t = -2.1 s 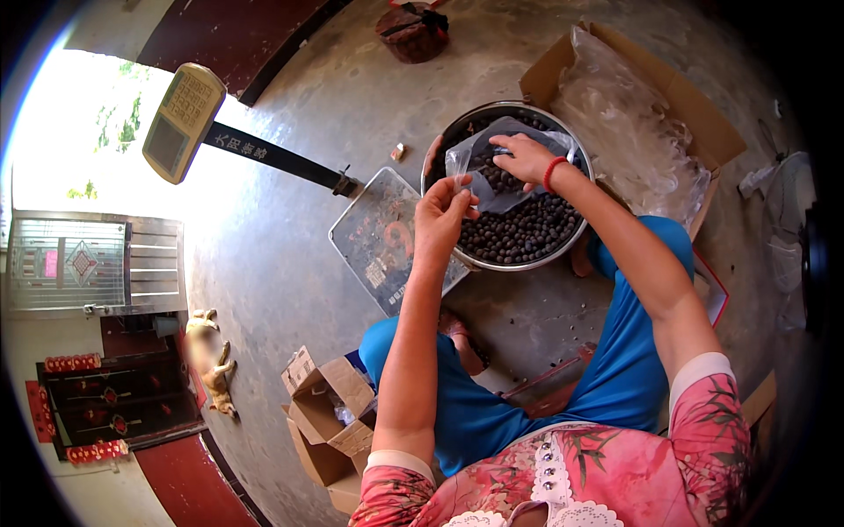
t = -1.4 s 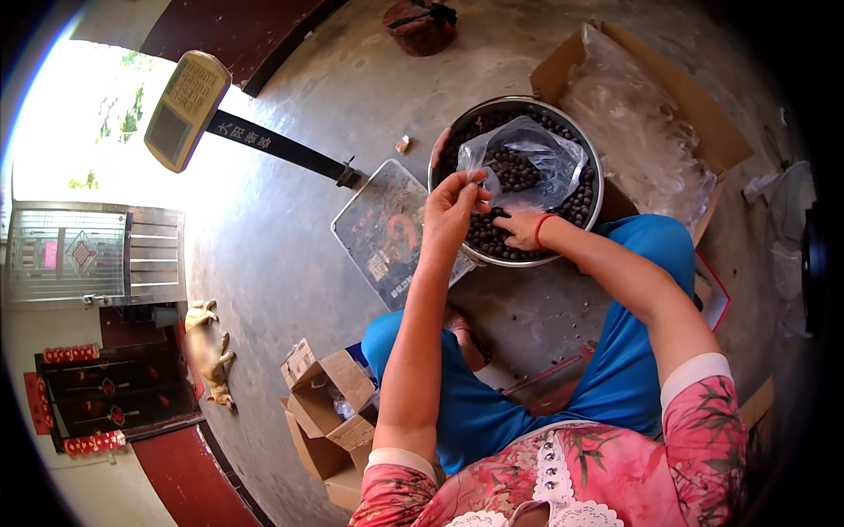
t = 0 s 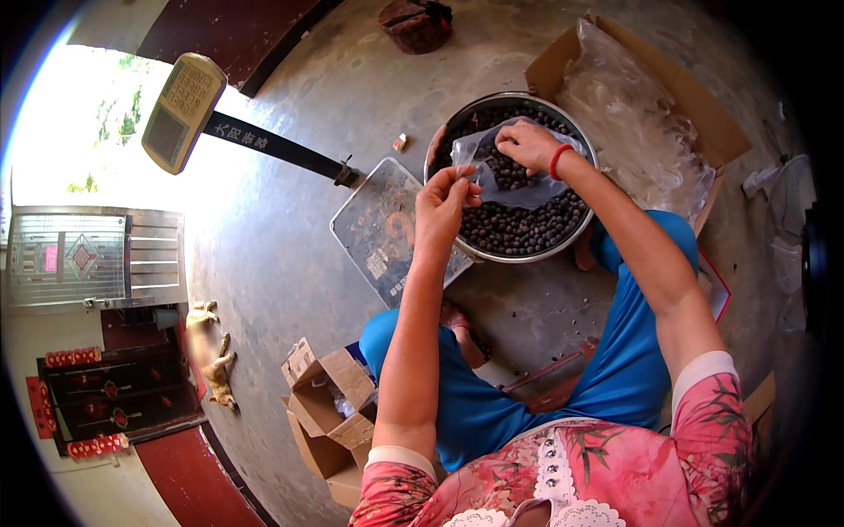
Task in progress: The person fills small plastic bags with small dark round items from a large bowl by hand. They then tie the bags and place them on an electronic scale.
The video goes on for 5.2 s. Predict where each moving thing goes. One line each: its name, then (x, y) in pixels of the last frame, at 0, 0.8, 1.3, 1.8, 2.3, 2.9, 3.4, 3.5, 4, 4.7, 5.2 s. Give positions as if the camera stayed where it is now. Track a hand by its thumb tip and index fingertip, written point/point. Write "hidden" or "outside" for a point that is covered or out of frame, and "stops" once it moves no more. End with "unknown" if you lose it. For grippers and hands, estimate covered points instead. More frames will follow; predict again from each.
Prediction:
small clear plastic bag of dark round items: hidden (517, 161) (518, 161) (520, 164) (519, 163) (519, 163) (518, 155) (508, 164) (515, 165) (485, 145) (493, 153)
right hand: (500, 151)/(500, 153) (515, 239)/(510, 224) (498, 231)/(501, 228) (504, 142)/(502, 132) (516, 237)/(505, 225) (519, 230)/(515, 227) (503, 217)/(497, 214) (505, 187)/(497, 180) (546, 143)/(528, 124) (524, 89)/(507, 81) (510, 198)/(509, 207)

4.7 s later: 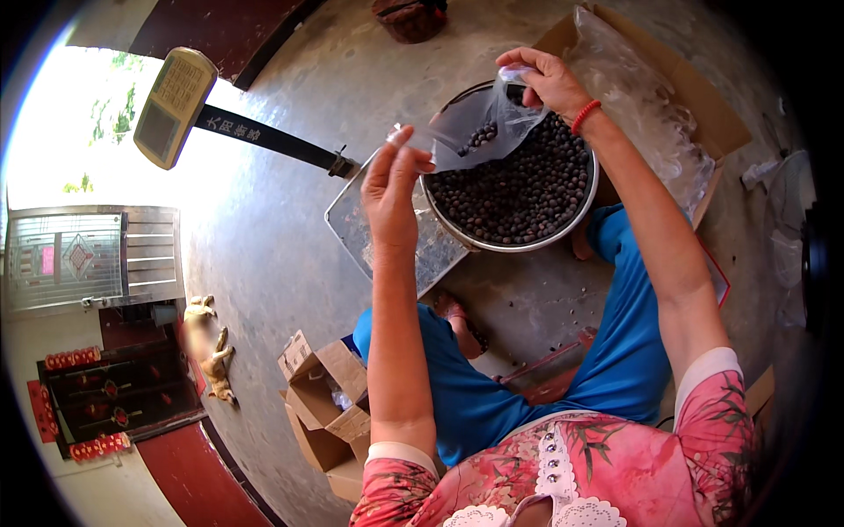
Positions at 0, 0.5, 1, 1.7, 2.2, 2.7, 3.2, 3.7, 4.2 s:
small clear plastic bag of dark round items: (480, 132) (488, 140) (492, 144) (495, 145) (496, 146) (492, 151) (495, 151) (475, 160) (496, 186)
left hand: (412, 155)/(414, 133) (451, 163)/(462, 156) (457, 170)/(472, 167) (455, 167)/(468, 165) (446, 163)/(459, 161) (447, 163)/(460, 160) (422, 157)/(435, 154) (419, 155)/(420, 139) (490, 170)/(483, 146)
right hand: (519, 76)/(502, 67) (507, 186)/(506, 195) (518, 221)/(511, 201) (516, 210)/(511, 208) (515, 222)/(512, 218) (497, 132)/(486, 118) (544, 131)/(550, 130) (506, 110)/(503, 106) (485, 159)/(474, 156)

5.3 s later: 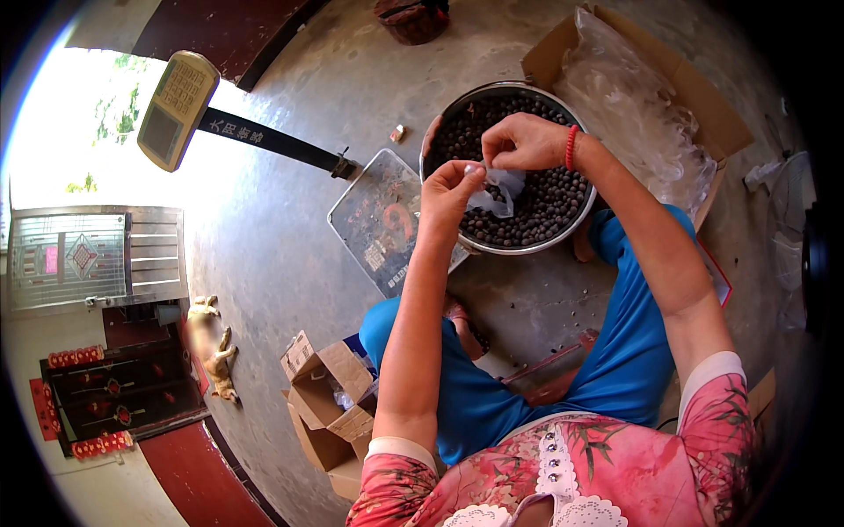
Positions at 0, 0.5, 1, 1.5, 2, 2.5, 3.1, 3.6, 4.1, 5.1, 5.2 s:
small clear plastic bag of dark round items: (494, 191) (498, 193) (499, 189) (498, 188) (495, 185) (467, 195) (384, 264) (399, 254) (406, 262) (387, 298) (387, 298)
left hand: (479, 170)/(482, 167) (474, 179)/(478, 170) (479, 176)/(479, 167) (485, 169)/(478, 158) (483, 169)/(472, 146) (464, 177)/(461, 173) (377, 250)/(378, 248) (392, 250)/(390, 250) (389, 273)/(369, 258) (368, 320)/(368, 310) (366, 329)/(366, 320)
right hand: (503, 162)/(493, 164) (496, 169)/(485, 174) (494, 160)/(487, 156) (483, 159)/(472, 148) (478, 164)/(482, 163) (457, 165)/(441, 154) (487, 180)/(480, 176) (495, 189)/(488, 189) (489, 188)/(482, 186) (509, 197)/(501, 196) (505, 206)/(497, 203)

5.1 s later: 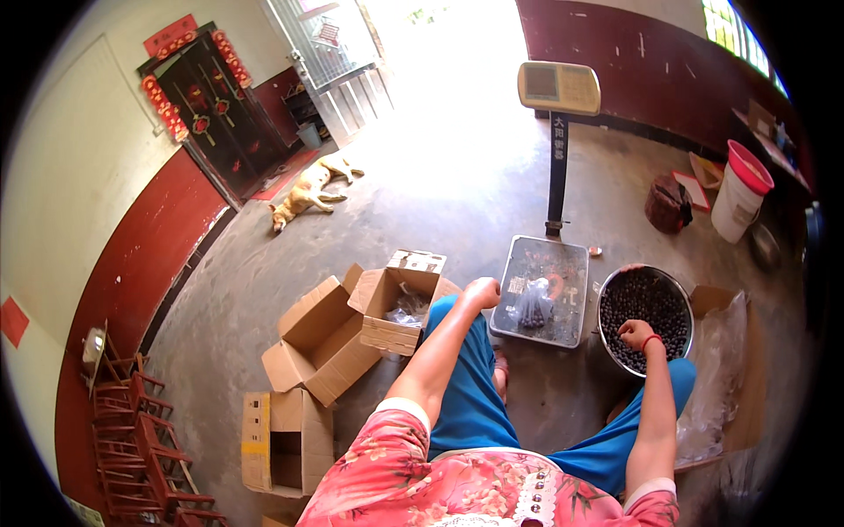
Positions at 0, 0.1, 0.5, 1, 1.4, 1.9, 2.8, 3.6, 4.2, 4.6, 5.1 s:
left hand: (494, 298)/(498, 295) (485, 301)/(487, 298) (484, 296)/(485, 292) (481, 274)/(479, 256) (428, 319)/(431, 303) (421, 327)/(417, 318) (426, 313)/(423, 305) (540, 285)/(540, 269) (532, 281)/(531, 277) stops
right hand: (623, 336)/(619, 332) (618, 338)/(614, 333) (619, 336)/(615, 333) (622, 345)/(617, 345) (623, 344)/(619, 343) (624, 346)/(620, 345) (605, 335)/(606, 331) (562, 295)/(559, 293) (551, 288)/(552, 288) (577, 282)/(579, 282) (541, 309)/(532, 307)

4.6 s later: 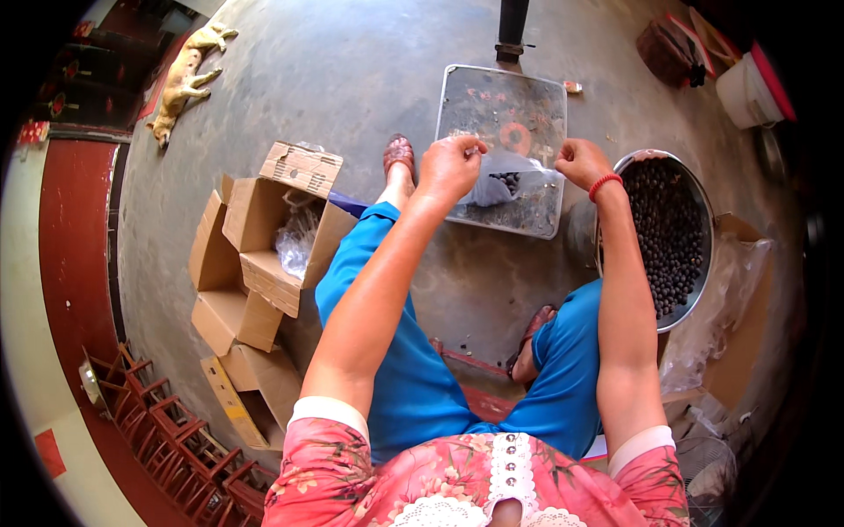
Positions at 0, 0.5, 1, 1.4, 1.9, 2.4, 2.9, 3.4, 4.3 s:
small clear plastic bag of dark round items: (498, 180) (499, 180) (526, 173) (479, 185) (486, 181) (508, 168) (516, 172) (478, 168) (493, 171)
left hand: (477, 153)/(479, 151) (480, 162)/(482, 158) (499, 173)/(503, 169) (513, 163)/(517, 163) (530, 161)/(540, 157) (566, 171)/(578, 155) (585, 192)/(602, 177) (512, 133)/(512, 111) (460, 148)/(463, 130)
right hand: (561, 162)/(563, 158) (503, 195)/(489, 189) (491, 172)/(494, 167) (495, 181)/(494, 177) (516, 183)/(510, 178) (531, 187)/(524, 181) (540, 186)/(532, 179) (501, 136)/(491, 135) (658, 216)/(657, 210)

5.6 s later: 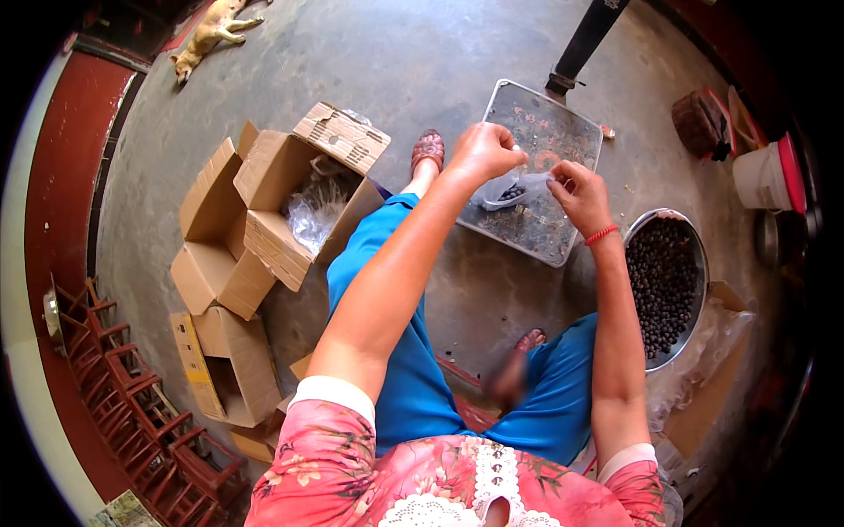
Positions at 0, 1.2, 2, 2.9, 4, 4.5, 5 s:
small clear plastic bag of dark round items: (509, 191) (492, 202) (507, 200) (507, 194) (504, 194) (518, 195) (521, 193)
left hand: (523, 158)/(506, 157) (524, 187)/(521, 189) (525, 192)/(519, 197) (525, 185)/(519, 176) (528, 192)/(523, 182) (518, 195)/(513, 167) (516, 215)/(506, 176)
right hand: (551, 184)/(555, 179) (537, 189)/(535, 184) (543, 197)/(538, 194) (527, 191)/(521, 186) (535, 191)/(534, 169) (522, 191)/(517, 192) (520, 180)/(515, 180)

